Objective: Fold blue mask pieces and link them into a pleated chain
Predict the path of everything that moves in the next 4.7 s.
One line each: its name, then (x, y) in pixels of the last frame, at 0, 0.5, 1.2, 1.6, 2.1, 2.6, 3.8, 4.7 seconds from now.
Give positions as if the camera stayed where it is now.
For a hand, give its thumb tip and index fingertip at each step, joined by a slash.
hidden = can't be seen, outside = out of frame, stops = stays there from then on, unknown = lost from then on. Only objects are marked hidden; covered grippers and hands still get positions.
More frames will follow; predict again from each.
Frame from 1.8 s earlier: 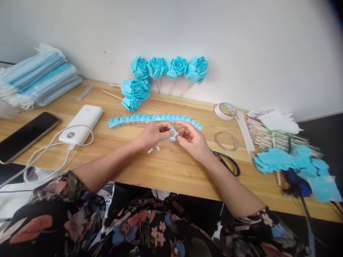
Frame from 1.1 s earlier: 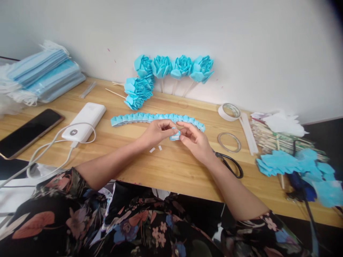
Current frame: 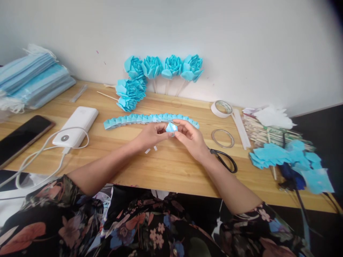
small folded blue mask piece: (171, 128) (173, 129) (174, 132) (172, 130) (173, 130) (174, 130) (171, 135) (172, 131)
left hand: (176, 135)/(169, 137) (173, 133)/(165, 138) (172, 136)/(164, 139) (171, 134)/(164, 137) (172, 133)/(167, 135) (172, 134)/(167, 136) (173, 133)/(170, 135) (170, 127)/(167, 131)

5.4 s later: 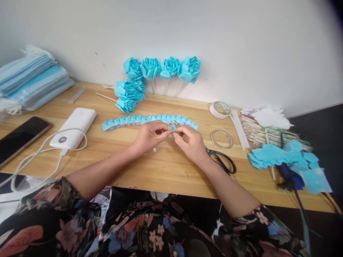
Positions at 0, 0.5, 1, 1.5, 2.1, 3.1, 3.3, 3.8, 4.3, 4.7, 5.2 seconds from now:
small folded blue mask piece: (173, 128) (172, 129) (172, 128) (172, 128) (167, 126) (164, 127) (165, 126) (167, 121) (166, 122) stops
left hand: (171, 131)/(172, 134) (171, 132)/(172, 136) (170, 132)/(171, 136) (170, 132)/(171, 136) (163, 120)/(162, 125) (162, 119)/(159, 126) (163, 117)/(163, 122) (165, 125)/(160, 130) (166, 126)/(162, 130) stops
right hand: (174, 134)/(175, 138) (174, 134)/(175, 138) (175, 134)/(175, 138) (176, 134)/(175, 138) (175, 134)/(172, 137) (172, 128)/(171, 118) (167, 128)/(166, 115) (174, 122)/(174, 114) (172, 127)/(169, 128) stops

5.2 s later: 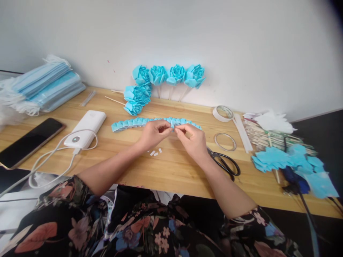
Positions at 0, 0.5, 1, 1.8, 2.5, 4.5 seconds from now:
small folded blue mask piece: (173, 126) (173, 127) (173, 125) (174, 125) (176, 122) (192, 113)
right hand: (176, 130)/(174, 132) (177, 131)/(174, 133) (180, 129)/(175, 129) (179, 129)/(176, 120) (181, 128)/(179, 118) (196, 116)/(195, 108)

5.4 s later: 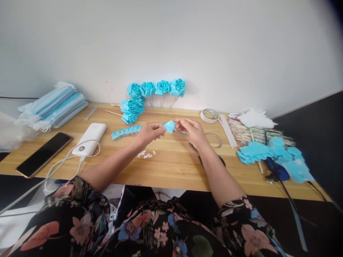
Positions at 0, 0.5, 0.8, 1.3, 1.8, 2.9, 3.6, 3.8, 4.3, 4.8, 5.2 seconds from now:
small folded blue mask piece: (170, 126) (187, 126) (204, 124) (198, 130) (192, 132) stops
left hand: (165, 129)/(164, 134) (178, 123)/(177, 131) (181, 133)/(182, 134) (182, 135)/(181, 136) (181, 135)/(180, 138) (180, 135)/(180, 139) (182, 136)/(180, 141) stops
right hand: (180, 120)/(174, 122) (192, 120)/(191, 122) (209, 121)/(209, 124) (203, 126)/(202, 128) (196, 129)/(195, 131) (196, 130)/(194, 133) (195, 130)/(194, 133) stops

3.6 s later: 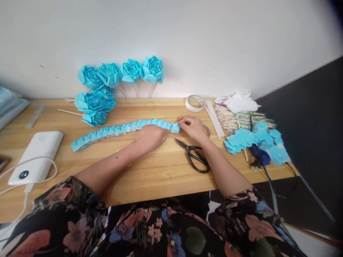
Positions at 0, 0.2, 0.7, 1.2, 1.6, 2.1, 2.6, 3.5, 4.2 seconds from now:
left hand: (165, 133)/(163, 138) (165, 134)/(162, 138) (166, 134)/(163, 138) (167, 133)/(162, 138) (166, 134)/(162, 138) (167, 134)/(162, 139) (166, 133)/(161, 138) (168, 133)/(166, 138) (170, 134)/(171, 135)
right hand: (180, 123)/(179, 127) (179, 124)/(178, 127) (179, 124)/(178, 128) (179, 123)/(176, 127) (177, 123)/(178, 128) (177, 123)/(180, 129) (175, 125)/(179, 126) (174, 127)/(176, 121) (224, 125)/(219, 122)

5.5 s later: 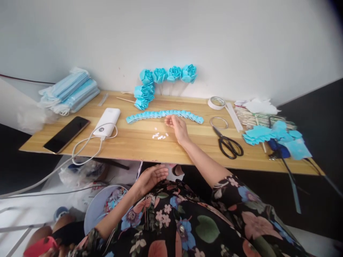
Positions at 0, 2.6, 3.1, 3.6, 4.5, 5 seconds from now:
black scissors: (227, 143) (227, 143) (227, 143) (227, 143) (226, 140) (229, 135)
thin metal ring: (219, 123) (219, 123) (219, 123) (220, 122) (217, 115) (217, 115)
left hand: (161, 165)/(165, 166) (138, 172)/(145, 165) unknown
right hand: (172, 114)/(165, 118) (195, 143)/(192, 143) (225, 148)/(219, 142) (223, 129)/(220, 127) (228, 144)/(225, 138) (228, 139)/(231, 135)

